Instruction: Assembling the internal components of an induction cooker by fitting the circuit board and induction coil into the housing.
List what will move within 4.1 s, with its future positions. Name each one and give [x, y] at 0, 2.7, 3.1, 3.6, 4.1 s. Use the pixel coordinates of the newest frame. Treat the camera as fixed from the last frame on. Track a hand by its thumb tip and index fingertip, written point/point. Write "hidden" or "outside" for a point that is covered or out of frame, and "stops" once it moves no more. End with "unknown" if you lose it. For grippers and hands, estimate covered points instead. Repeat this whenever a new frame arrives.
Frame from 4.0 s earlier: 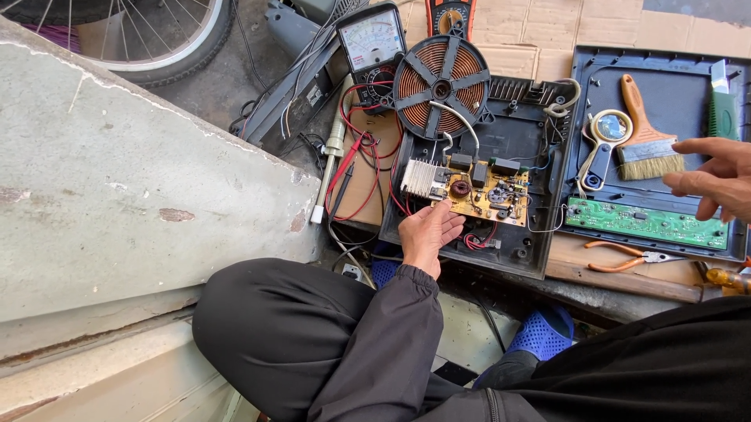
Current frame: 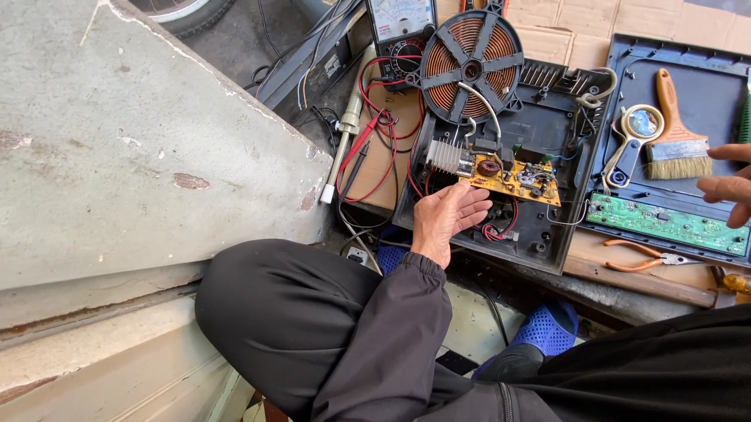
right hand: [694, 179]/[715, 146] [612, 226]/[607, 203] [496, 197]/[493, 186] stops

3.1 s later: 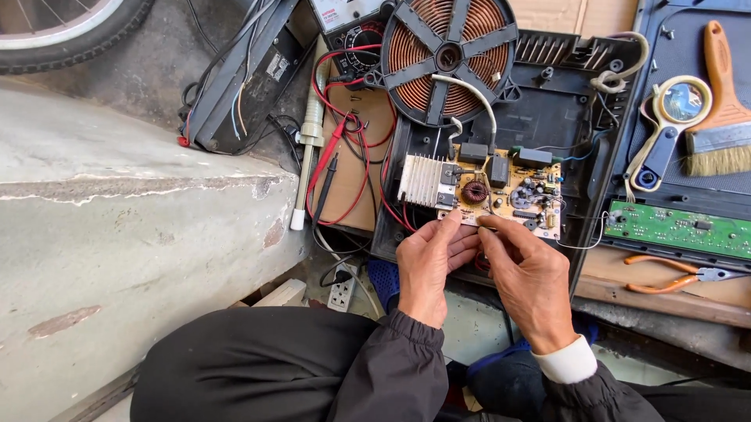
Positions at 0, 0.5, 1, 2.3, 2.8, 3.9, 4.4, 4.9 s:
yellow circuit board with heatsink: [486, 191] [484, 191] [484, 192] [476, 202] [474, 204] [478, 204] stops
left hand: [461, 211]/[465, 221] [463, 211]/[468, 223] [463, 210]/[469, 223] [446, 222]/[465, 218] stops
right hand: [485, 235]/[481, 221] [480, 229]/[480, 217] [480, 229]/[481, 216] [456, 263]/[472, 273] [454, 267]/[473, 275] [461, 262]/[467, 258] unknown

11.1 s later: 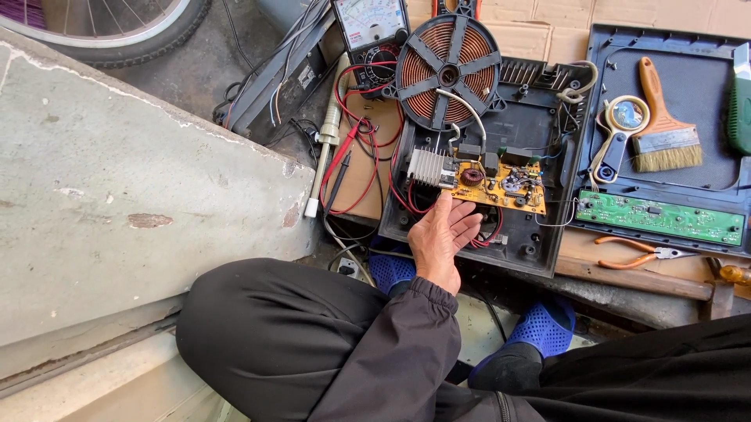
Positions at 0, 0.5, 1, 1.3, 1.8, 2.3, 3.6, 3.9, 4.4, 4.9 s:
left hand: [446, 193]/[460, 200] [451, 191]/[458, 200] [468, 199]/[467, 206] [471, 199]/[468, 208] [468, 201]/[469, 207] [491, 204]/[491, 209] [508, 206]/[503, 207] [508, 207]/[500, 206] [521, 204]/[511, 205] [513, 218]/[513, 228]

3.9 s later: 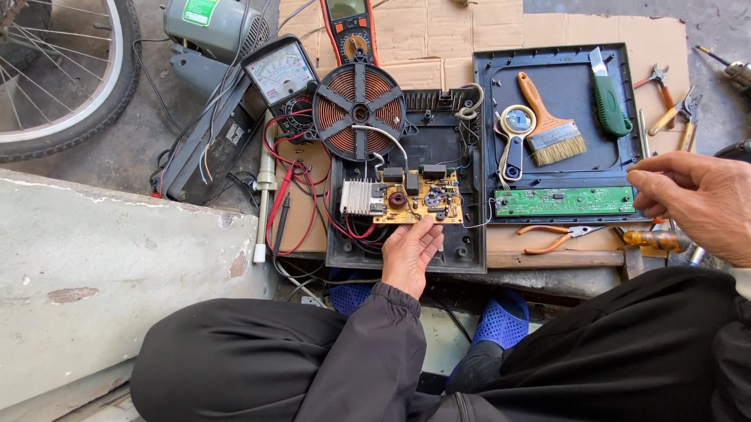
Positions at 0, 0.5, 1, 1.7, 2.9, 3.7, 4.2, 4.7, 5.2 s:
yellow circuit board with heatsink: [406, 198] [406, 198] [410, 200] [410, 200] [410, 200] [407, 200] [405, 195] [405, 160] [396, 154]
round copper induction coil: [359, 113] [359, 113] [359, 113] [360, 112] [429, 123] [420, 144] [433, 115] [434, 79] [436, 80]
left hand: [430, 218]/[426, 219] [438, 213]/[434, 216] [427, 227]/[434, 236] [323, 110]/[311, 108] [395, 141]/[395, 140] [414, 230]/[394, 233] [409, 208]/[399, 208] [403, 176]/[400, 174] [391, 172]/[389, 167]
right hand: [632, 176]/[628, 173] [631, 177]/[626, 174] [623, 177]/[620, 175] [556, 179]/[557, 131] [496, 102]/[485, 137] [451, 120]/[443, 135] [472, 90]/[464, 91] [471, 60]/[463, 60] [464, 74]/[460, 68]

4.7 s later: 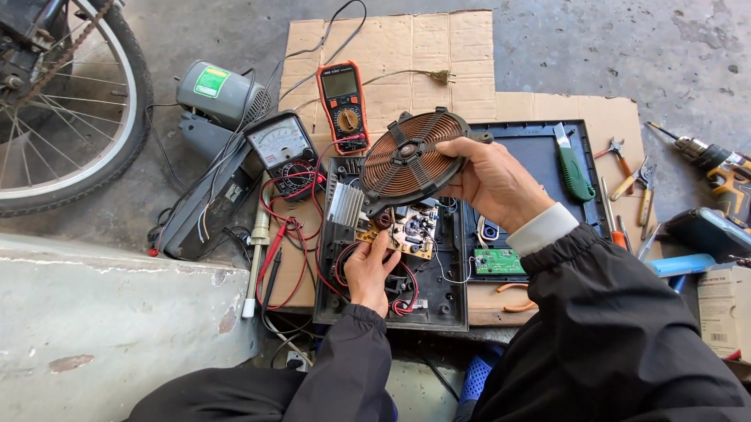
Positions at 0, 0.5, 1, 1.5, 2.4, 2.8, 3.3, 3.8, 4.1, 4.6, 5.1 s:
round copper induction coil: [412, 156] [414, 155] [419, 157] [414, 171] [407, 174] [399, 172] [389, 175] [396, 170] [405, 178] [398, 175] [403, 177]
left hand: [387, 236]/[384, 232] [377, 228]/[376, 223] [382, 229]/[380, 225] [380, 243]/[377, 237] [402, 236]/[394, 229] [402, 230]/[388, 224] [409, 227]/[405, 229] [345, 231]/[339, 213] [352, 227]/[343, 221] [353, 219]/[344, 227] [350, 182]/[350, 189]
right hand: [441, 146]/[436, 142] [436, 155]/[435, 146] [445, 160]/[453, 147] [449, 175]/[439, 160] [434, 181]/[430, 169] [420, 178]/[420, 166] [404, 178]/[408, 167] [410, 169]/[417, 163] [423, 177]/[427, 173] [412, 174]/[418, 169] [421, 179]/[425, 173]

